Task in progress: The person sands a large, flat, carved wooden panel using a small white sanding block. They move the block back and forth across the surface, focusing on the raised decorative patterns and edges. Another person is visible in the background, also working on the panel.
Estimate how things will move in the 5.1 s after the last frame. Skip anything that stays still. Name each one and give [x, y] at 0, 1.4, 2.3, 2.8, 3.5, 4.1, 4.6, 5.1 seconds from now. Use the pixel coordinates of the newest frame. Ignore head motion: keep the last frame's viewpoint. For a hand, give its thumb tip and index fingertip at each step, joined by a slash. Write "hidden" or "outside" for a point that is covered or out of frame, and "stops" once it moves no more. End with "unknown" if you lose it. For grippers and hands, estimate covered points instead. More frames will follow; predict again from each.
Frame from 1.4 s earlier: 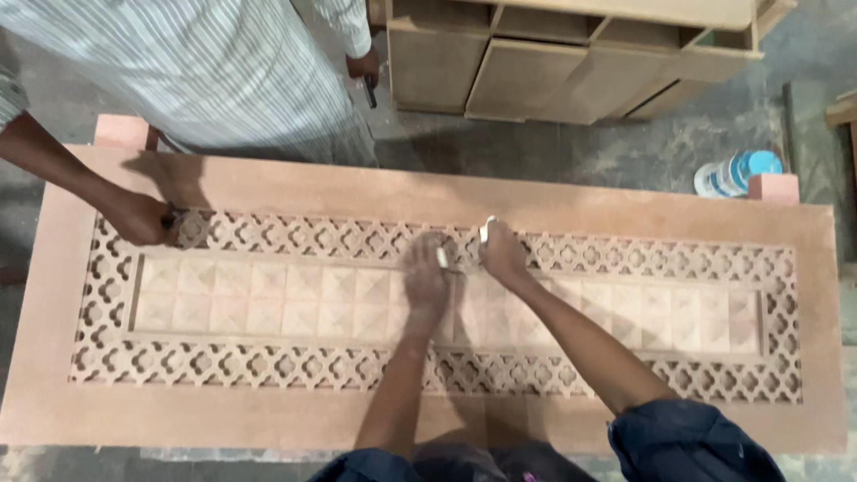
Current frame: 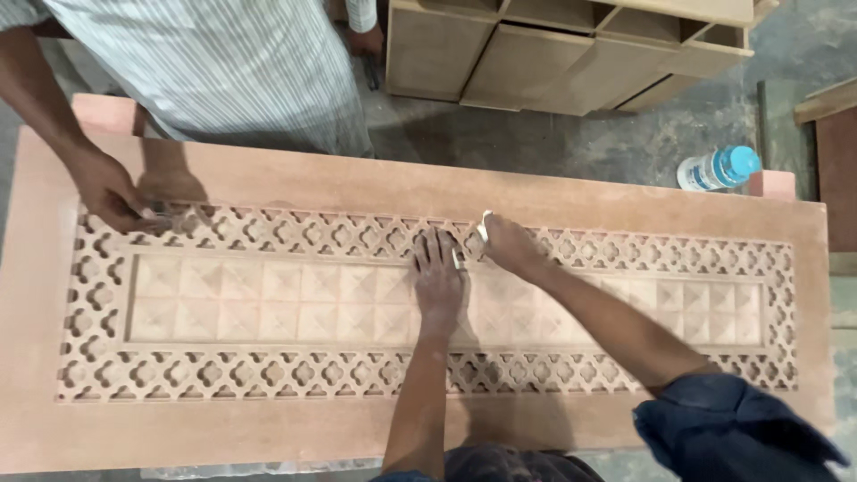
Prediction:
small folded sanding piece: [483, 230] [491, 227] [471, 232] [471, 213] [464, 227] [488, 210] [453, 219] [446, 224]
left hand: [460, 270]/[443, 233] [469, 269]/[452, 236] [470, 267]/[449, 233] [469, 258]/[450, 225] [463, 261]/[444, 227] [450, 255]/[418, 227] [446, 257]/[409, 232] [437, 247]/[409, 230]
right hand: [490, 234]/[495, 227] [498, 231]/[502, 222] [468, 229]/[472, 225] [469, 218]/[474, 218] [472, 230]/[467, 216] [496, 215]/[489, 218] [460, 223]/[454, 227] [443, 223]/[449, 220]

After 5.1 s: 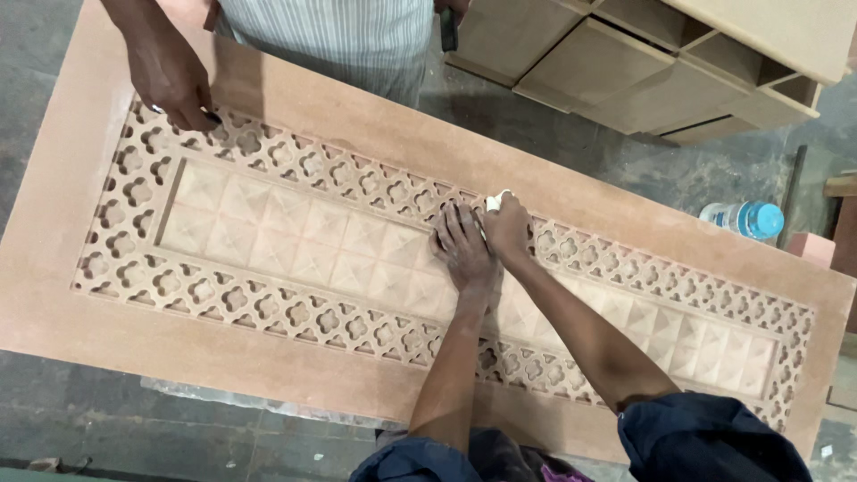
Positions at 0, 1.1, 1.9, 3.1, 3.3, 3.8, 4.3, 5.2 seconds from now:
small folded sanding piece: [493, 204] [494, 204] [508, 187] [500, 193] [501, 197] [494, 197] [495, 198] [498, 189]
left hand: [482, 225]/[460, 200] [489, 215]/[464, 194] [483, 222]/[469, 184] [482, 221]/[464, 189] stops
right hand: [491, 202]/[496, 201] [502, 210]/[496, 197] [507, 189]/[504, 191] [499, 194]/[502, 192] [500, 201]/[507, 197] [499, 207]/[502, 194] [500, 199]/[500, 186] [498, 191]/[497, 198]

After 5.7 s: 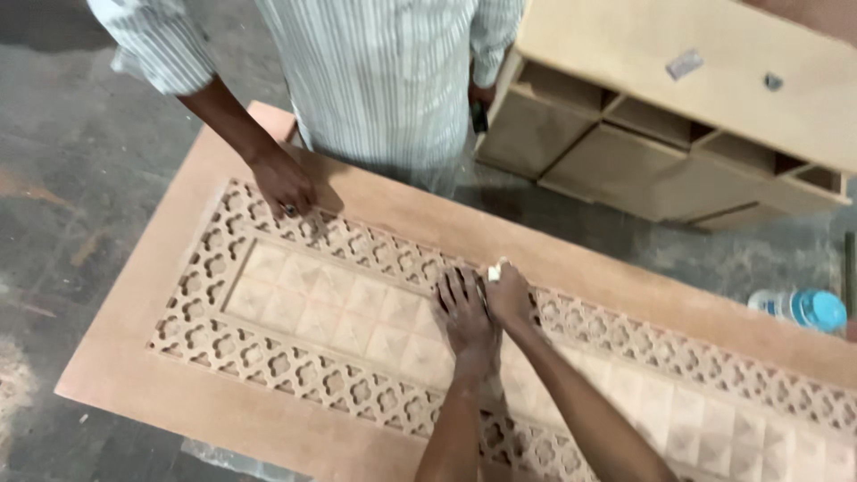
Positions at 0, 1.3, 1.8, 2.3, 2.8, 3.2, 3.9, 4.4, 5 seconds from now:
small folded sanding piece: [494, 273] [492, 272] [507, 272] [506, 289] [492, 278] [483, 289] [496, 289] [497, 282] [472, 281]
left hand: [486, 290]/[465, 265] [482, 287]/[463, 264] [456, 301]/[445, 263] [454, 309]/[441, 269] [452, 311]/[439, 272] [452, 309]/[440, 269] [462, 314]/[454, 274] [454, 246]/[416, 227] [460, 305]/[430, 277]
right hand: [490, 268]/[498, 269] [486, 268]/[489, 274] [500, 277]/[502, 277] [506, 281]/[508, 280] [488, 281]/[486, 284] [484, 289]/[484, 280] [499, 291]/[496, 282] [493, 278]/[497, 279] [471, 283]/[471, 280]

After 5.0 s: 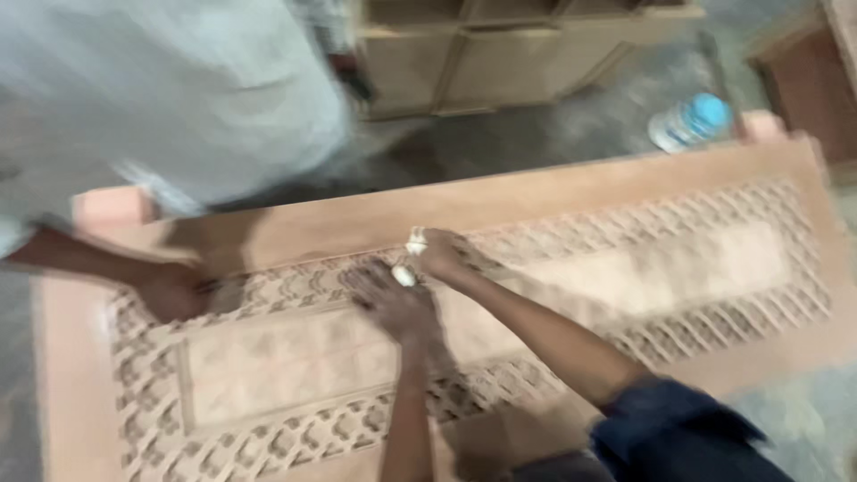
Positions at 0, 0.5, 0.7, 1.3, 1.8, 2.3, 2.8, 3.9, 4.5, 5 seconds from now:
small folded sanding piece: [415, 244] [533, 242] [510, 244] [515, 244] [512, 240] [512, 242] [538, 230] [492, 233] stops
right hand: [414, 246]/[413, 243] [525, 246]/[522, 237] [522, 252]/[517, 239] [521, 252]/[518, 240] [517, 254]/[518, 240] [527, 260]/[516, 244] [544, 235]/[534, 235] [493, 239]/[491, 233] [496, 238]/[497, 240] [490, 237]/[483, 241]

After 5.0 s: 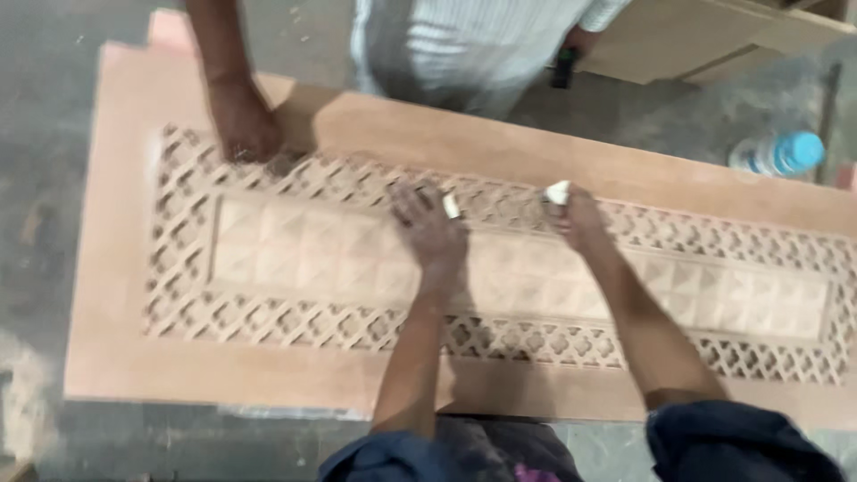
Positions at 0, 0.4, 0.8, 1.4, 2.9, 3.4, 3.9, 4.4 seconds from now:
small folded sanding piece: [556, 195] [560, 243] [817, 286] [504, 199] [523, 197] [525, 192] [533, 178] [536, 183]
left hand: [453, 208]/[423, 178] [452, 216]/[423, 174] [455, 201]/[422, 177] [468, 211]/[437, 174] [477, 209]/[447, 177] [477, 205]/[447, 179] [481, 205]/[447, 170] [480, 198]/[444, 166]
right hand: [551, 193]/[541, 197] [556, 254]/[556, 240] [806, 293]/[809, 278] [511, 192]/[505, 186] [523, 198]/[524, 189] [530, 200]/[529, 191] [545, 188]/[532, 182] [538, 190]/[534, 186]

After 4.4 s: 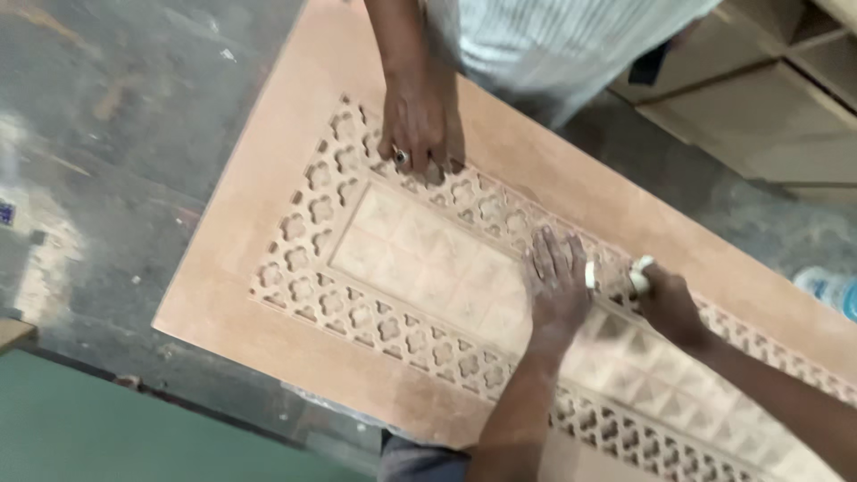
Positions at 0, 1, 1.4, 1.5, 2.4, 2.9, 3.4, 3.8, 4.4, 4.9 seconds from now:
small folded sanding piece: [640, 276] [625, 261] [630, 262] [624, 264] [649, 261] [620, 257] [635, 260] [637, 258] [637, 249] [615, 226]
left hand: [589, 273]/[571, 234] [594, 262]/[577, 221] [592, 261]/[574, 224] [592, 262]/[573, 223] [599, 270]/[577, 232] [594, 266]/[579, 232] [604, 262]/[587, 230] [608, 254]/[587, 227] [604, 257]/[587, 227] [596, 259]/[584, 228]
right hand: [640, 283]/[637, 277] [647, 277]/[634, 270] [633, 270]/[623, 258] [643, 277]/[630, 264] [653, 265]/[645, 265] [616, 252]/[617, 252] [649, 289]/[639, 283] [645, 271]/[638, 263] [634, 249]/[633, 249] [625, 262]/[630, 252]

